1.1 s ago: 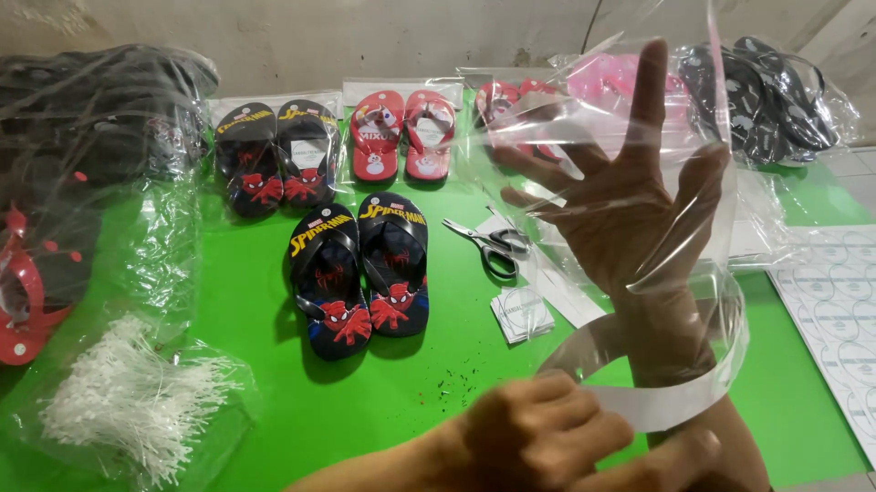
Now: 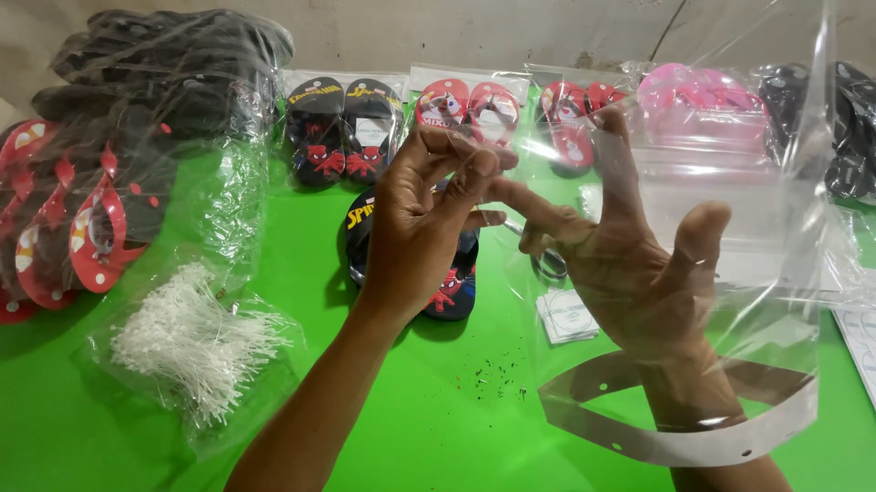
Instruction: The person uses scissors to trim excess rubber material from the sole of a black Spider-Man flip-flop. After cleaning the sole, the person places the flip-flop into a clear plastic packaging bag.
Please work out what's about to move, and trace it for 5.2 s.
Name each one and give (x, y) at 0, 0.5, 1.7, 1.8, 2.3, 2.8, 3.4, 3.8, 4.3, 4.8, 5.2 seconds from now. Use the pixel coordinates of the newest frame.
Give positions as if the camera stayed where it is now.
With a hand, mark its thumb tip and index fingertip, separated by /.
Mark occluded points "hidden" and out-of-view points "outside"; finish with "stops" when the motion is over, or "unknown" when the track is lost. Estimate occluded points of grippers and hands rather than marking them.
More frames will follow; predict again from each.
clear plastic bag with white header: (671, 239) (665, 248) (609, 248) (611, 237) (650, 223) (591, 221) (577, 212) (560, 209) (609, 225) (608, 223) (571, 210)
left hand: (486, 164)/(479, 158) (471, 156)/(473, 166) (435, 74)/(436, 100) (440, 59)/(449, 46) (531, 381)/(489, 222) (441, 306)/(449, 247) (438, 318)/(435, 243) (473, 326)/(452, 260) (491, 337)/(474, 284) (485, 332)/(465, 275) (443, 304)/(425, 241)
right hand: (720, 214)/(609, 121) (583, 243)/(551, 177) (521, 349)/(481, 298) (534, 314)/(508, 279) (796, 208)/(655, 98) (532, 243)/(570, 158) (536, 236)/(555, 197) (475, 219)/(483, 160) (539, 161)/(656, 65) (634, 153)/(597, 154) (535, 205)/(500, 183)

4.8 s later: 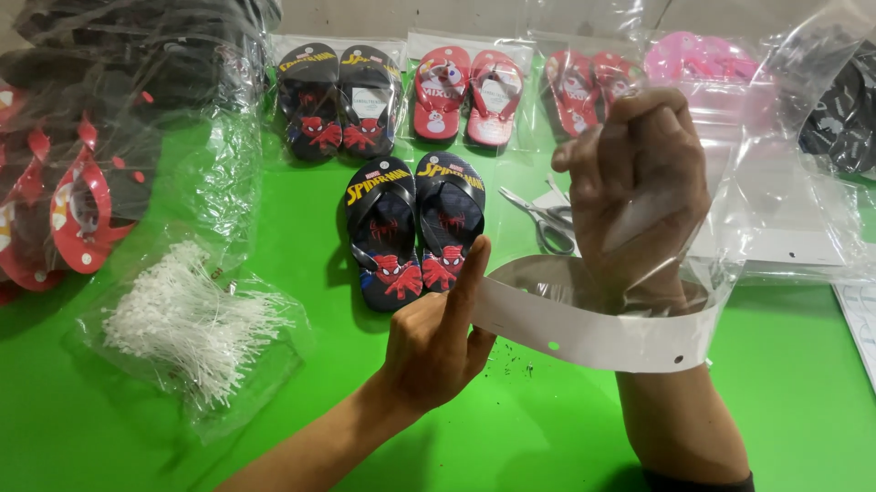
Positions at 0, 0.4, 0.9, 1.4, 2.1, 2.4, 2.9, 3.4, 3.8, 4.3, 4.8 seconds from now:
clear plastic bag with white header: (637, 191) (594, 179) (491, 136) (412, 116) (365, 98) (471, 135) (568, 120) (490, 153) stops
left hand: (495, 309)/(476, 250) (452, 280)/(433, 215) (395, 235)/(368, 170) (310, 195)/(300, 131) (258, 179)/(216, 120) (364, 203)/(317, 143) (380, 307)/(361, 251) (149, 378)/(130, 330) (191, 374)/(188, 317) (200, 371)/(190, 316) (214, 365)/(197, 313)
right hand: (664, 116)/(626, 117) (555, 174)/(516, 151) (453, 216)/(445, 161) (423, 274)/(385, 268) (425, 207)/(400, 197) (515, 194)/(537, 103) (618, 174)/(615, 147) (549, 222)/(550, 189) (278, 352)/(279, 329) (269, 337)/(287, 336) (256, 393)/(272, 349)

